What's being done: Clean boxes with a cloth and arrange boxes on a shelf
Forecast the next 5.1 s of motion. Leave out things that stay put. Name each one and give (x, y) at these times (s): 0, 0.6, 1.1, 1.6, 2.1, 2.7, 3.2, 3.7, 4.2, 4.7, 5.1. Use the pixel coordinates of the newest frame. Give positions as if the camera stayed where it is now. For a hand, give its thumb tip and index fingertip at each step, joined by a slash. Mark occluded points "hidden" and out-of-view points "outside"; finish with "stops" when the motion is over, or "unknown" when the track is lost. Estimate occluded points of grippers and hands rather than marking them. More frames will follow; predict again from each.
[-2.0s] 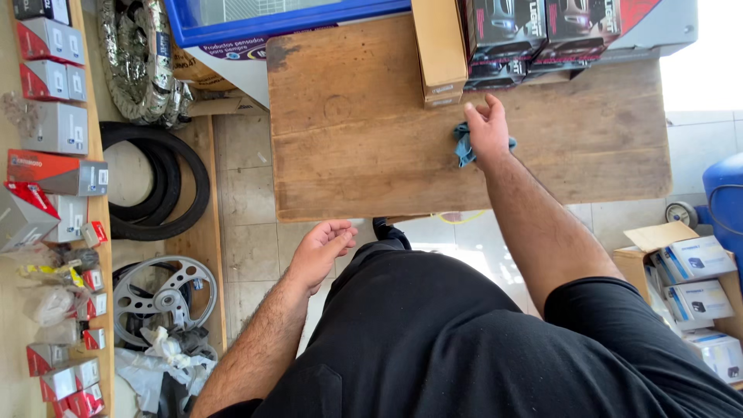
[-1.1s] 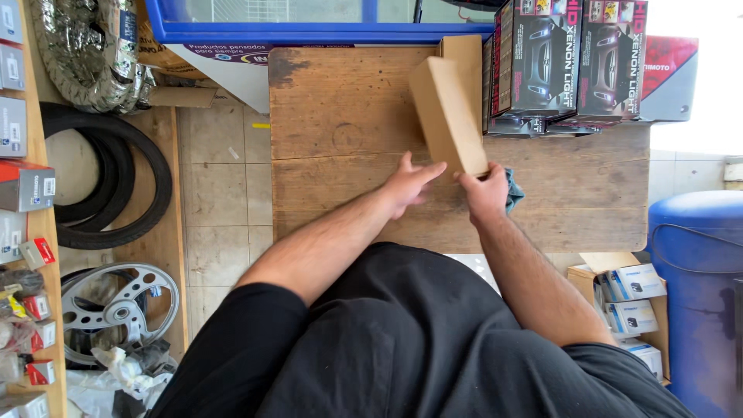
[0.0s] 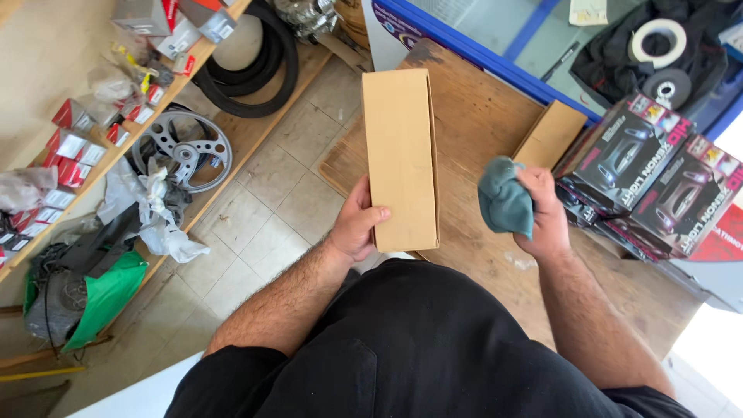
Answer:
long brown cardboard box: (399, 160) (304, 168) (287, 161) (241, 202) (174, 175) (202, 174) (286, 243) (298, 254) (315, 245) (290, 216) (322, 166)
teal cleaning cloth: (506, 199) (322, 242) (246, 212) (237, 145) (234, 218) (286, 196) (332, 153) (345, 165) (229, 327) (423, 147) (377, 217)
left hand: (392, 213)/(388, 176) (307, 230)/(298, 174) (295, 227)/(277, 172) (251, 262)/(253, 210) (212, 202)/(215, 184) (205, 231)/(228, 205) (253, 295)/(264, 215) (274, 322)/(258, 223) (272, 327)/(256, 239) (235, 267)/(263, 226) (284, 230)/(292, 196)
right hand: (504, 207)/(516, 170) (336, 263)/(332, 252) (268, 224)/(261, 222) (261, 146)/(251, 123) (256, 231)/(253, 214) (299, 202)/(303, 180) (332, 151)/(322, 127) (341, 176)/(341, 152) (247, 320)/(232, 312) (442, 130)/(446, 121) (369, 205)/(367, 193)

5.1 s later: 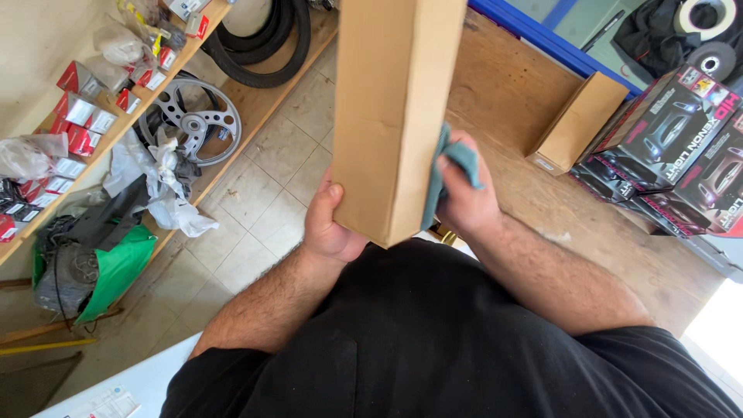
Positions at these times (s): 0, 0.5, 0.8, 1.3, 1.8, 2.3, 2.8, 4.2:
long brown cardboard box: (395, 116) (376, 114) (293, 134) (94, 121) outside outside outside outside
teal cleaning cloth: (449, 172) (527, 185) (541, 195) hidden hidden hidden hidden hidden
left hand: (344, 186)/(351, 151) (358, 186)/(351, 161) (312, 201)/(287, 169) (182, 186)/(144, 154) (92, 111)/(54, 78) outside outside outside
right hand: (433, 162)/(428, 150) (522, 199)/(524, 179) (491, 215)/(495, 182) (238, 205)/(202, 131) (152, 118)/(126, 56) outside outside outside

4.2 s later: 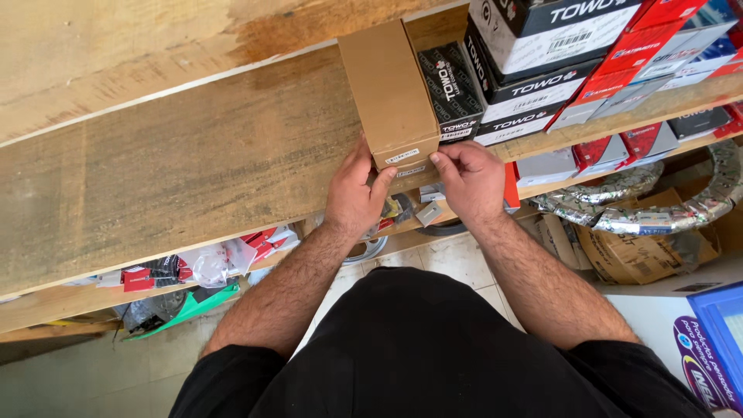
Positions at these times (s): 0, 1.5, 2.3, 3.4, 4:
long brown cardboard box: (388, 93) (394, 159) hidden hidden hidden
left hand: (396, 168)/(371, 129) outside outside outside outside
right hand: (434, 153)/(436, 153) outside outside outside outside

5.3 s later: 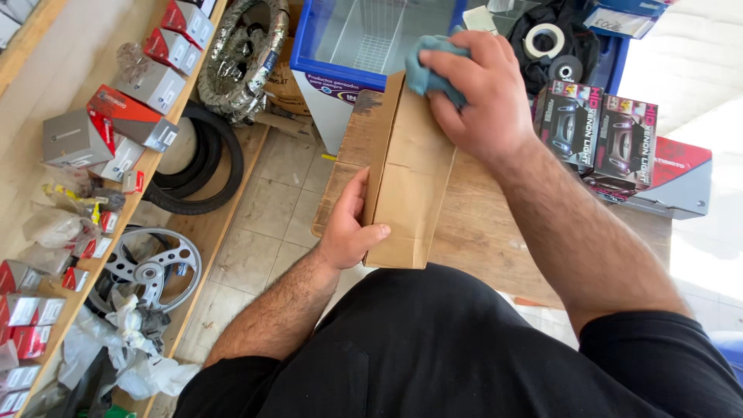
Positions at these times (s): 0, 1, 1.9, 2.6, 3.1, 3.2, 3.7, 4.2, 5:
long brown cardboard box: (409, 174) (427, 192) (386, 149) (399, 153) (416, 208) (410, 219) (312, 281) (126, 408) outside
teal cleaning cloth: (432, 70) (503, 111) (411, 211) (461, 221) (516, 239) (513, 246) stops
left hand: (387, 225)/(383, 168) (373, 250)/(374, 178) (370, 171)/(378, 166) (373, 178)/(381, 163) (405, 257)/(380, 221) (401, 265)/(373, 230) (332, 329)/(284, 290) outside/(132, 403) outside
right hand: (433, 86)/(425, 55) (488, 112)/(474, 95) (394, 247)/(389, 249) (455, 241)/(453, 246) (508, 258)/(507, 240) (505, 276)/(500, 251) (429, 290)/(409, 249) (220, 417)/(193, 369) (52, 252)/(4, 228)

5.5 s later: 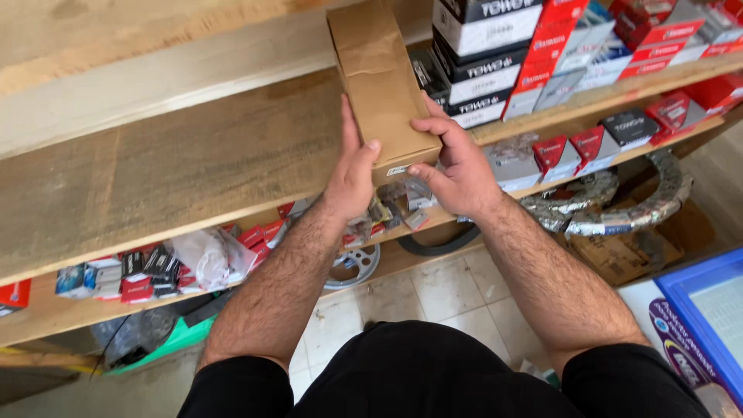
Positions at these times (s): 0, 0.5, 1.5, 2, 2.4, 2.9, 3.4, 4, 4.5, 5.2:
long brown cardboard box: (382, 89) (377, 70) (374, 63) (381, 64) (375, 56) (375, 56) hidden hidden hidden hidden
left hand: (375, 140)/(347, 96) (388, 128)/(351, 63) (387, 126)/(346, 81) (386, 125)/(346, 77) (373, 171)/(337, 128) (386, 316)/(396, 310) outside outside outside outside
right hand: (411, 162)/(417, 123) (399, 111)/(406, 69) (404, 107)/(395, 66) (405, 105)/(400, 63) (447, 222)/(449, 216) outside outside outside outside outside

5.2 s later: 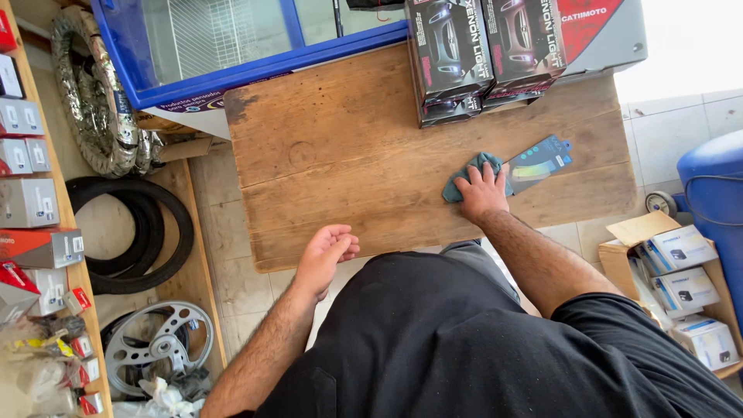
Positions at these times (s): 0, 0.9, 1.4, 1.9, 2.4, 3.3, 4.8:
teal cleaning cloth: (470, 176) (520, 175) (511, 136) (414, 169) (426, 118) (429, 173) (480, 144)
black HID xenon light box: (448, 46) (400, 72) (411, 121) (405, 114) (385, 153) (362, 159) (382, 218)
left hand: (346, 241)/(347, 229) (437, 94)/(410, 103) (417, 162)/(402, 155) (388, 201)/(359, 179) (305, 225)/(330, 231) (285, 283)/(268, 249) (391, 311)/(314, 278)
right hand: (461, 205)/(457, 183) (521, 188)/(517, 163) (508, 147)/(516, 112) (417, 212)/(405, 196) (416, 133)/(429, 102) (431, 162)/(386, 135) (481, 138)/(449, 119)

